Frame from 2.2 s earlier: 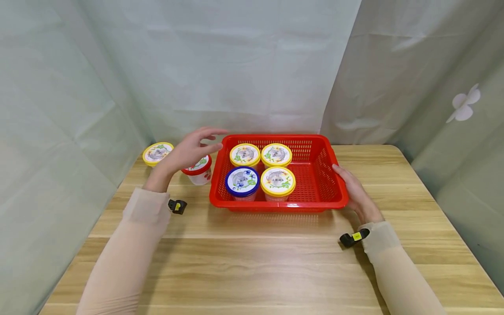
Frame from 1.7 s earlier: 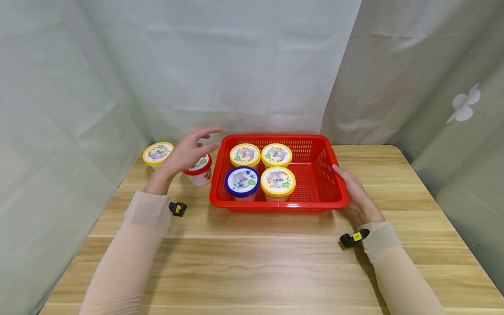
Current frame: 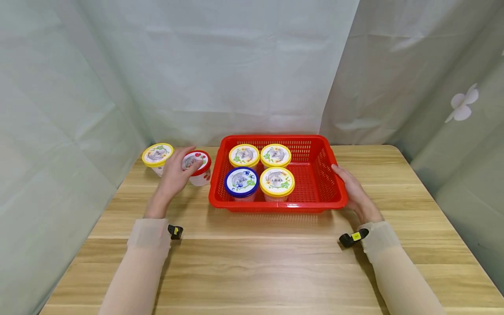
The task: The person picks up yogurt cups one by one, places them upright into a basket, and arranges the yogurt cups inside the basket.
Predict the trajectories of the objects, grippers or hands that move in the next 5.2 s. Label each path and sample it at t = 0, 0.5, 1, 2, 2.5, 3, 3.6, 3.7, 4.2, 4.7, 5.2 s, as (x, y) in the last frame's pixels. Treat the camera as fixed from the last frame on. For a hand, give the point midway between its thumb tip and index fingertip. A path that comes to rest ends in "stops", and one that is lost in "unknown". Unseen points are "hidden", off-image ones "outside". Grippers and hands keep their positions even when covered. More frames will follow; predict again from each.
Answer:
yogurt cup with red lid: (197, 167) (197, 167) (197, 168) (197, 167) (196, 166) (195, 158) (194, 147) (194, 145) (196, 137) (204, 132) (217, 126)
left hand: (189, 155) (190, 158) (192, 163) (192, 165) (191, 163) (191, 155) (189, 144) (189, 142) (190, 134) (197, 129) (210, 122)

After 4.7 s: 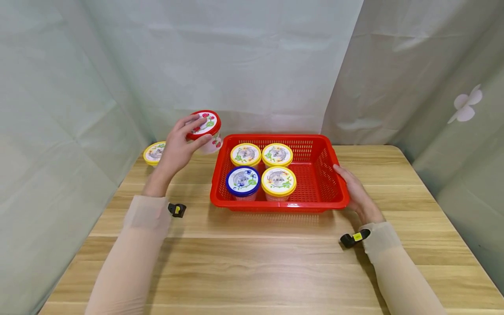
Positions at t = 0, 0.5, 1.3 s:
yogurt cup with red lid: (206, 131) (219, 125) (241, 120)
left hand: (199, 128) (212, 121) (234, 115)

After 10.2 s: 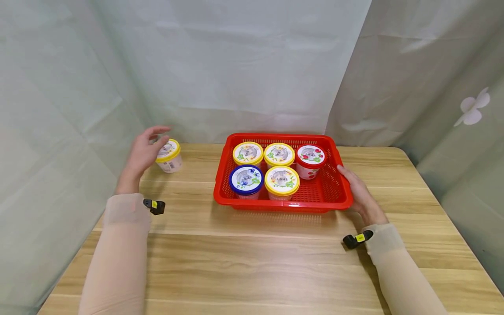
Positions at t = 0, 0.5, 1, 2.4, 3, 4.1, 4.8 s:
yogurt cup with yellow lid: (169, 156) (169, 156) (167, 155) (168, 155) (168, 155) (169, 146) (186, 126)
left hand: (159, 133) (155, 139) (155, 144) (161, 151) (162, 150) (160, 139) (177, 121)

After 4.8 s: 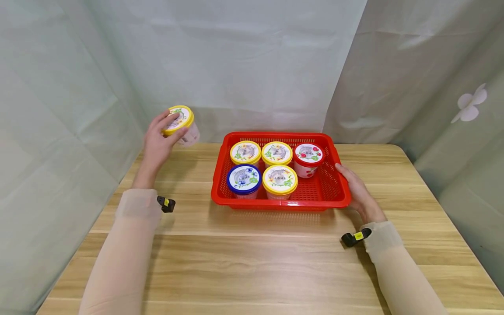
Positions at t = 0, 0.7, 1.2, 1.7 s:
yogurt cup with yellow lid: (182, 125) (206, 115) (227, 116) (246, 115)
left hand: (173, 120) (198, 112) (220, 113) (241, 112)

